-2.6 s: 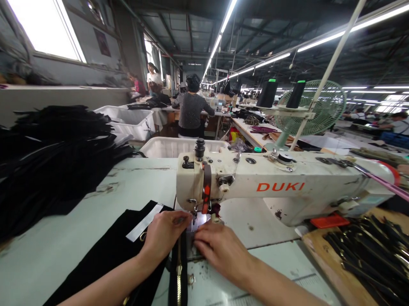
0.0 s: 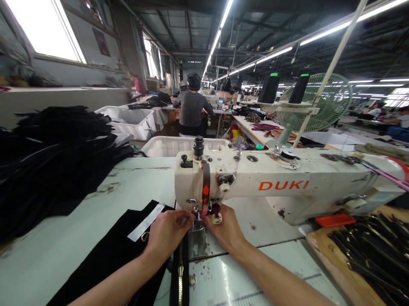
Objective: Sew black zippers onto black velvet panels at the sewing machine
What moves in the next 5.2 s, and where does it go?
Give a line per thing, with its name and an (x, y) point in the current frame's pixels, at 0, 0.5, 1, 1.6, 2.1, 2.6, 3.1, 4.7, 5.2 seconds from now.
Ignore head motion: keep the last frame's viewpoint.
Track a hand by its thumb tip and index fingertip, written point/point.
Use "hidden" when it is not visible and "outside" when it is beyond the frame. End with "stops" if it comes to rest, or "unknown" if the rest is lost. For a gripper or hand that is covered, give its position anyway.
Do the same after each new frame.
right hand: (206, 216)/(205, 220) (202, 215)/(197, 216) (202, 215)/(199, 217) (202, 215)/(200, 220) (204, 216)/(198, 215) (222, 221)/(223, 228) (367, 193)/(366, 206) (396, 179)/(398, 161) (215, 211)/(214, 219)

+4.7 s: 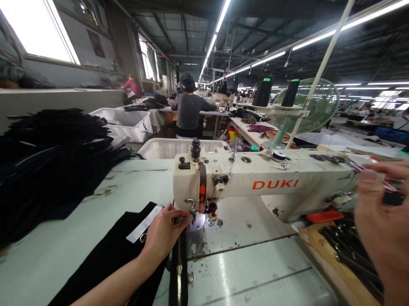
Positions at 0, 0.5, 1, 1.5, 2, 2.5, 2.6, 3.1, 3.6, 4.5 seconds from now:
right hand: (370, 175)/(373, 160) (213, 210)/(212, 218) (211, 212)/(207, 215) (212, 212)/(207, 215) (209, 213)/(206, 217) (201, 215)/(195, 216) (201, 215)/(196, 215) (202, 215)/(197, 214) (201, 217)/(196, 215) (209, 214)/(206, 216)

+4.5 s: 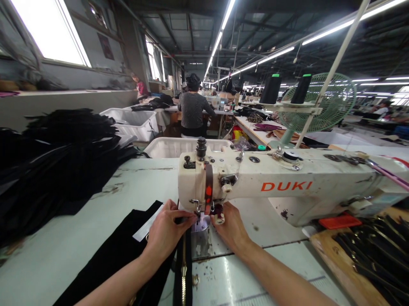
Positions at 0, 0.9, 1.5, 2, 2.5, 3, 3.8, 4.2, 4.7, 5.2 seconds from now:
right hand: (215, 215)/(211, 216) (214, 215)/(212, 217) (215, 215)/(211, 217) (214, 216)/(210, 217) (205, 217)/(202, 217) stops

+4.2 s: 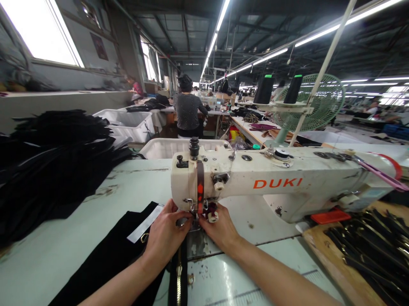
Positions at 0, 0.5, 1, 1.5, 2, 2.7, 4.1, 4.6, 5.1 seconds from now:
right hand: (203, 216)/(197, 216) (201, 216)/(195, 217) (202, 217)/(196, 219) (199, 218)/(203, 228) (201, 218)/(206, 227) (208, 216)/(207, 221) (203, 216)/(201, 217) stops

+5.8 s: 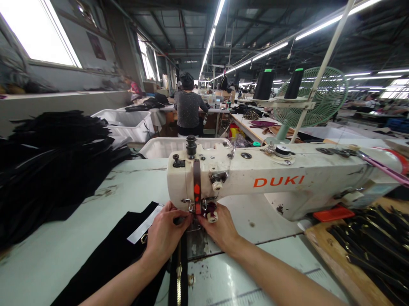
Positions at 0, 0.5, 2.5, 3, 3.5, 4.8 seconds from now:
black velvet panel with white label: (125, 267) (125, 267) (141, 282) (153, 280) (152, 264) (157, 253)
black zipper with gold teeth: (179, 274) (179, 274) (199, 267) (200, 271) (201, 263) (199, 254)
left hand: (190, 214)/(192, 217) (187, 222)/(185, 225) (191, 286)/(204, 284) (184, 259)/(188, 264) (184, 270)/(191, 239) (184, 254)/(196, 228)
right hand: (202, 215)/(198, 218) (217, 198)/(214, 210) (212, 214)/(210, 217) (201, 262)/(192, 245) (197, 262)/(193, 240) (197, 246)/(194, 229)

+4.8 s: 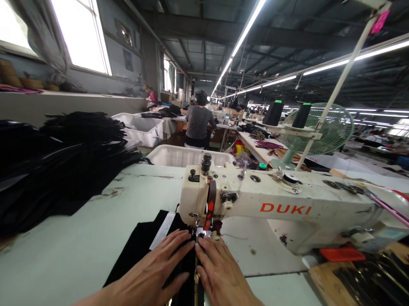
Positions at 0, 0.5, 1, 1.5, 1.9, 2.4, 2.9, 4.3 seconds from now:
black velvet panel with white label: (155, 268) (156, 267) (155, 265) (155, 270) (141, 304) (134, 303) outside hidden
black zipper with gold teeth: (197, 276) (197, 275) (197, 276) (199, 283) outside (239, 269) outside (196, 288)
left hand: (181, 274)/(197, 246) (180, 276)/(196, 245) (180, 272)/(196, 244) (181, 267)/(196, 242) outside (144, 305)/(159, 297) outside unknown
right hand: (195, 267)/(194, 247) (195, 267)/(193, 247) (201, 261)/(194, 244) (213, 233)/(210, 245) outside (257, 270)/(238, 276) outside (208, 269)/(190, 262)

